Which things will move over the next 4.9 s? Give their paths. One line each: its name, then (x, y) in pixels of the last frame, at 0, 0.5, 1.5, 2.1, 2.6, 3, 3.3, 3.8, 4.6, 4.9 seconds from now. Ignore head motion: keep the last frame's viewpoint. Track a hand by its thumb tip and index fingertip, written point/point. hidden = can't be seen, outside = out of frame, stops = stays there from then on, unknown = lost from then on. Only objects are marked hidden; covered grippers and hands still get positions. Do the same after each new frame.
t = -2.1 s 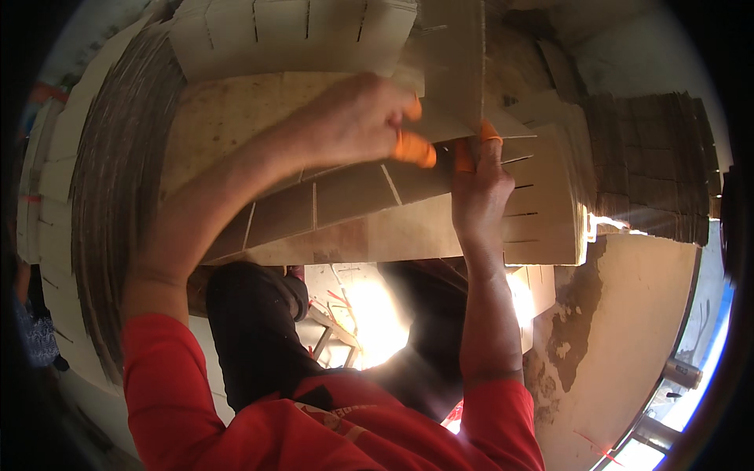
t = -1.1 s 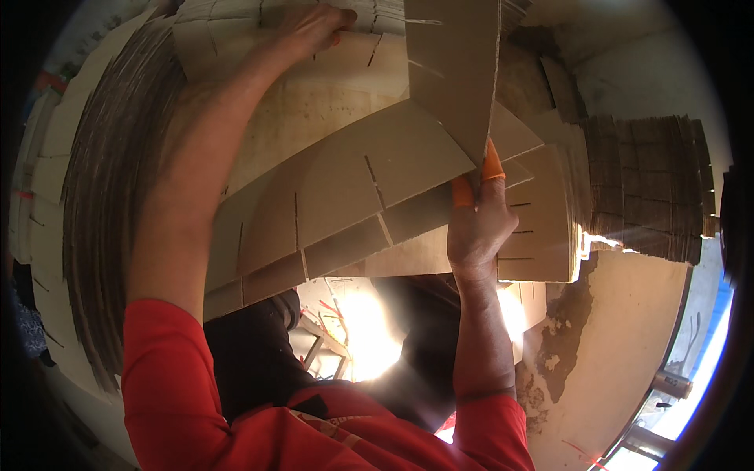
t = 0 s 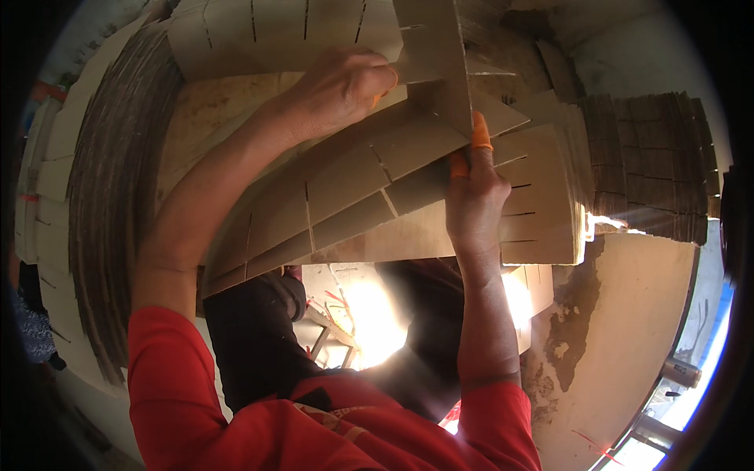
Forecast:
slotted cardboard divider grid: (377, 171) (369, 160) (364, 166) (364, 174) (362, 171) (358, 169) (336, 171) (348, 162) (339, 174) (334, 165)
long slotted cardboard strip: (324, 124) (331, 124) (327, 127) (327, 139) (329, 145) (329, 153) (317, 159) (320, 133) (306, 143) (307, 136)
long slotted cardboard strip: (289, 35) (296, 43) (288, 36) (310, 54) (315, 62) (316, 77) (304, 110) (309, 92) (295, 97) (290, 96)
short slotted cardboard sheet: (538, 194) (538, 194) (538, 194) (538, 194) (538, 194) (538, 194) (538, 194) (538, 194) (548, 185) (618, 175)
left hand: (366, 86)/(381, 84) (343, 32)/(346, 2) (329, 9)/(331, 0) (333, 41)/(335, 36) (349, 48)/(344, 45) (352, 68)/(343, 57) (348, 84)/(348, 62) (266, 133)/(270, 115) (287, 225)/(281, 203) (287, 210)/(280, 195)
right hand: (458, 151)/(478, 114) (459, 153)/(481, 117) (449, 157)/(471, 118) (449, 162)/(471, 122) (453, 168)/(469, 127) (454, 174)/(462, 136) (460, 189)/(456, 159) (559, 195)/(586, 185) (576, 200)/(577, 206) (647, 193)/(663, 172)

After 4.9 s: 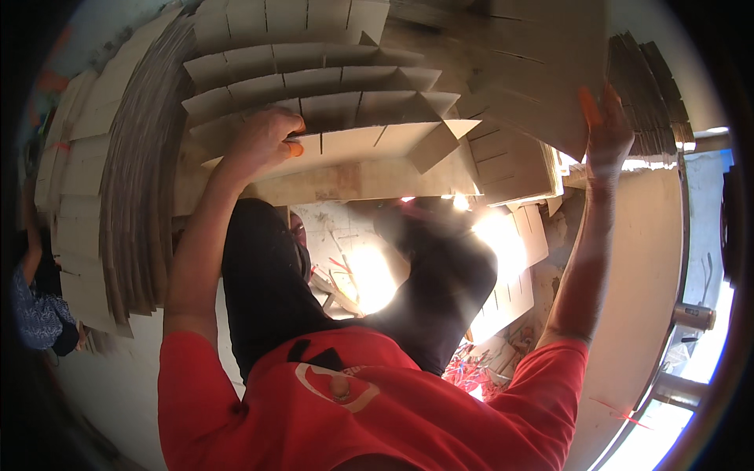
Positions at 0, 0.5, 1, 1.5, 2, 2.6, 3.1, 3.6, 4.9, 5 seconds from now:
slotted cardboard divider grid: (332, 110) (308, 108) (303, 107) (300, 105) (299, 105) (294, 105) (297, 114) stops
long slotted cardboard strip: (312, 82) (279, 86) (275, 90) (271, 87) (272, 89) (271, 88) (244, 91) (266, 87) (279, 93) (280, 92)
long slotted cardboard strip: (300, 57) (271, 59) (268, 61) (265, 61) (265, 62) (263, 61) (253, 58) (259, 55) (253, 67) (255, 67)
short slotted cardboard sheet: (542, 71) (406, 72) (403, 70) (399, 66) (400, 63) (394, 68) (391, 66) (385, 65) (369, 83) (368, 83)
left hand: (295, 147)/(290, 134) (309, 149)/(301, 144) (311, 146)/(307, 137) (312, 146)/(310, 137) (312, 145)/(308, 134) (339, 135)/(340, 125) (323, 81)/(317, 69) (305, 82)/(297, 78) (287, 53)/(286, 50) (287, 53)/(287, 49)
right hand: (585, 93)/(595, 74) (450, 61)/(447, 31) (441, 53)/(438, 23) (441, 52)/(440, 26) (443, 44)/(439, 19) (429, 53)/(428, 27) (431, 57)/(433, 43) (429, 58)/(430, 24) (397, 71)/(392, 51) (394, 75)/(390, 55)

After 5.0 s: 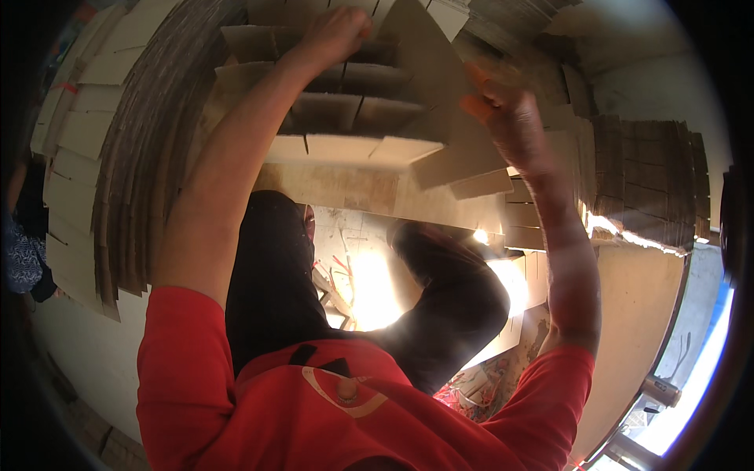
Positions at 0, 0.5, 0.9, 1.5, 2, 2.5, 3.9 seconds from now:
slotted cardboard divider grid: (348, 106) (358, 98) (364, 94) (361, 98) (362, 97) (368, 109) (358, 108)
long slotted cardboard strip: (309, 42) (333, 37) (333, 40) (330, 42) (331, 42) (332, 38) (332, 55)
short slotted cardboard sheet: (442, 104) (445, 100) (442, 100) (438, 105) (437, 103) (434, 99) (424, 95)
left hand: (349, 37)/(351, 33) (371, 123)/(372, 100) (379, 107)/(383, 95) (372, 103)/(381, 96) (386, 141)/(387, 134) (384, 89)/(388, 75) (337, 54)/(349, 39)
right hand: (469, 103)/(470, 80) (466, 146)/(474, 88) (467, 150)/(470, 90) (464, 157)/(465, 97) (470, 149)/(473, 92) (461, 164)/(465, 109) (463, 167)/(465, 114)

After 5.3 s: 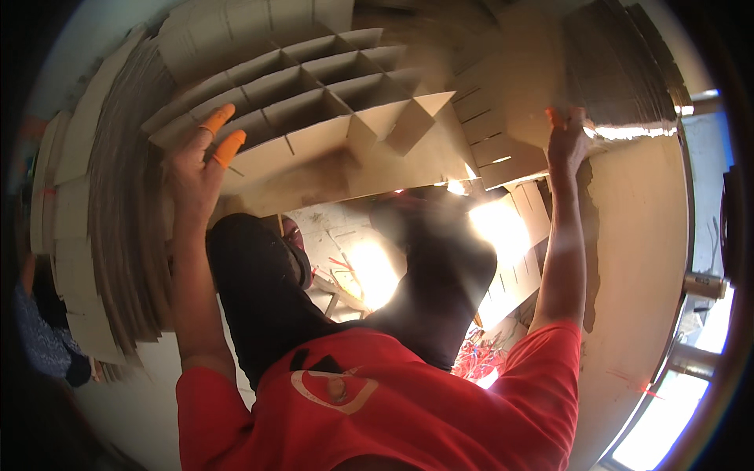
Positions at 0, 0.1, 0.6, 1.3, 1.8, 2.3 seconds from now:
slotted cardboard divider grid: (309, 112) (309, 112) (254, 122) (249, 122) stops
long slotted cardboard strip: (277, 86) (277, 86) (233, 105) (228, 107) stops
long slotted cardboard strip: (265, 65) (265, 65) (220, 85) (215, 86) (214, 87) (208, 89)
short slotted cardboard sheet: (336, 100) (336, 100) (351, 159) (353, 154) (356, 152) (311, 79)
short slotted cardboard sheet: (509, 106) (520, 54) (263, 81) (247, 85) (235, 95) (224, 115)
left hand: (241, 136)/(232, 108) (247, 148)/(233, 119) (268, 154)/(264, 148) (266, 152)/(267, 144) (270, 151)/(267, 144) (266, 146)/(267, 145)
right hand: (551, 110)/(564, 113) (551, 85)/(563, 80) (361, 57)/(357, 0) (340, 54)/(331, 1) (329, 67)/(323, 16) (291, 119)/(267, 78)

